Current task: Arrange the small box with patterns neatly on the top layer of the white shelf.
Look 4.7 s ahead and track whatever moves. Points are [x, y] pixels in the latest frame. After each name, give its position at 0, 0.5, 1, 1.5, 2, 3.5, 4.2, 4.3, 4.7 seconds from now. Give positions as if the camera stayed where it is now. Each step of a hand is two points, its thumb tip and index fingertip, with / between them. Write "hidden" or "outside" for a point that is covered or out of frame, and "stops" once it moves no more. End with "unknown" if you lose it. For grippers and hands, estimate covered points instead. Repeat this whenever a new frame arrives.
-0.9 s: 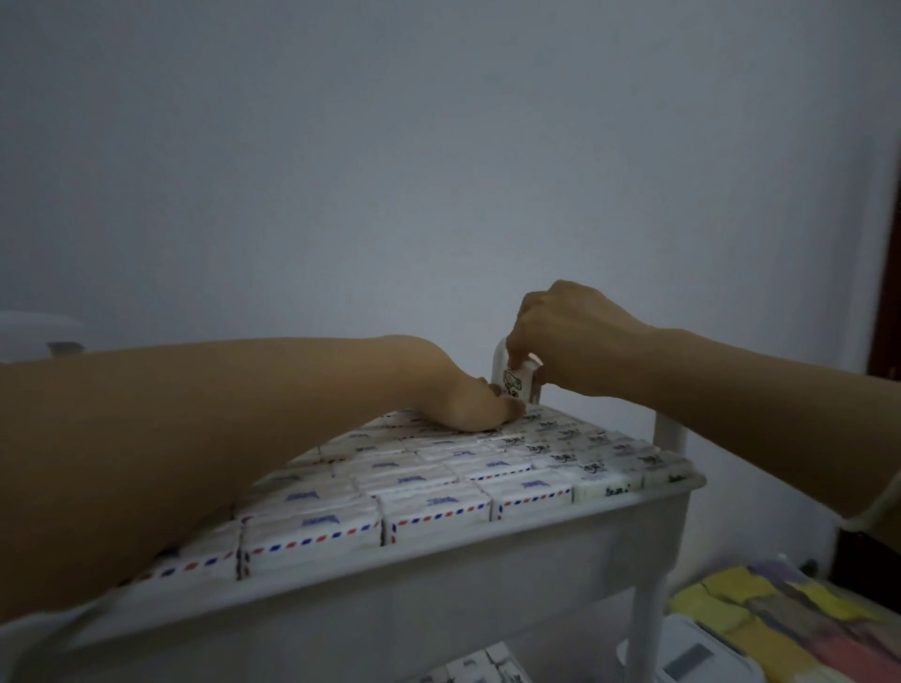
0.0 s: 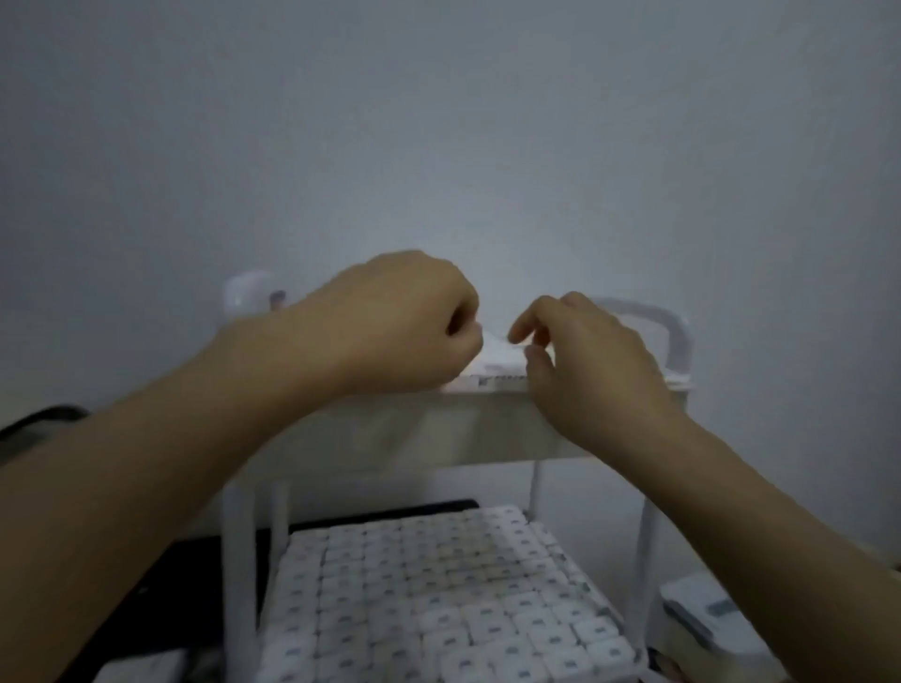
small white box with green plant pattern: hidden outside outside outside [413, 391] [557, 326] stops
small white box with red and blue striped border: hidden outside outside outside [492, 569] [593, 330] stops
left hand: [480, 315]/[446, 348] outside outside outside [479, 408]/[505, 331] [572, 345]/[572, 343] [573, 350]/[577, 350] [572, 350]/[577, 350] [569, 351]/[568, 351]
right hand: [526, 340]/[507, 329] outside outside/[81, 665] outside [456, 546]/[430, 499] [565, 317]/[585, 298] unknown

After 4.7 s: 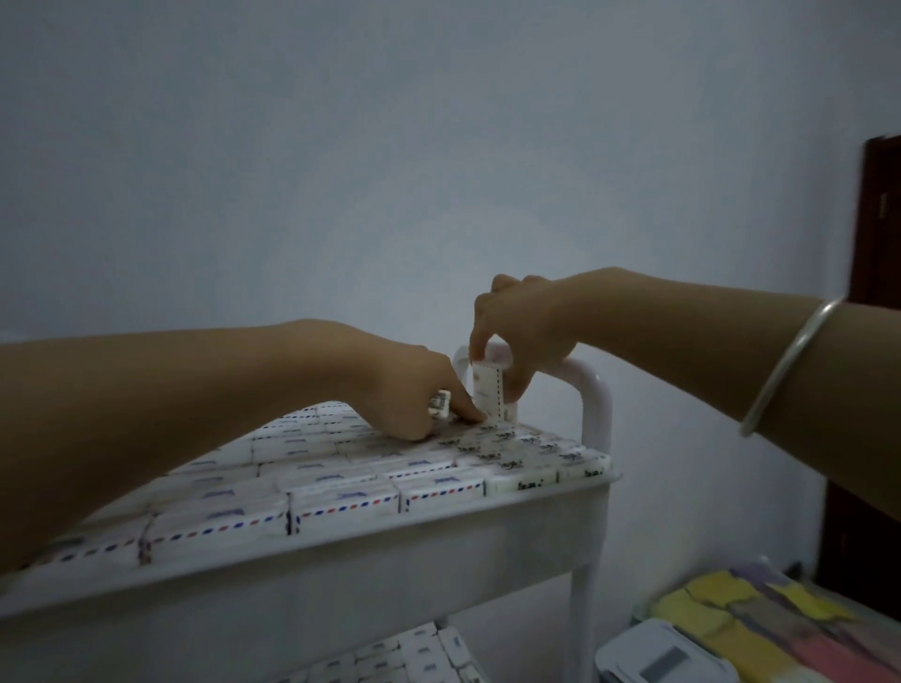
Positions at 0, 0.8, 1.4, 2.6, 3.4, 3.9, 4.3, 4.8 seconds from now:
small white box with green plant pattern: [439, 404] [434, 391] [465, 372] [526, 397] [528, 413] hidden hidden hidden
white two-tier shelf cart: [345, 591] [345, 591] [345, 591] [345, 591] [345, 591] [345, 591] [345, 591] [313, 509]
left hand: [466, 421]/[468, 417] [443, 412]/[472, 373] [486, 383]/[471, 379] [480, 425]/[526, 433] [462, 422]/[521, 437] [475, 418]/[527, 435] outside outside
right hand: [500, 410]/[471, 364] [516, 395]/[492, 402] [481, 402]/[452, 336] [493, 369]/[486, 331] [535, 384]/[527, 375] [550, 408]/[497, 392] outside/[478, 636] outside

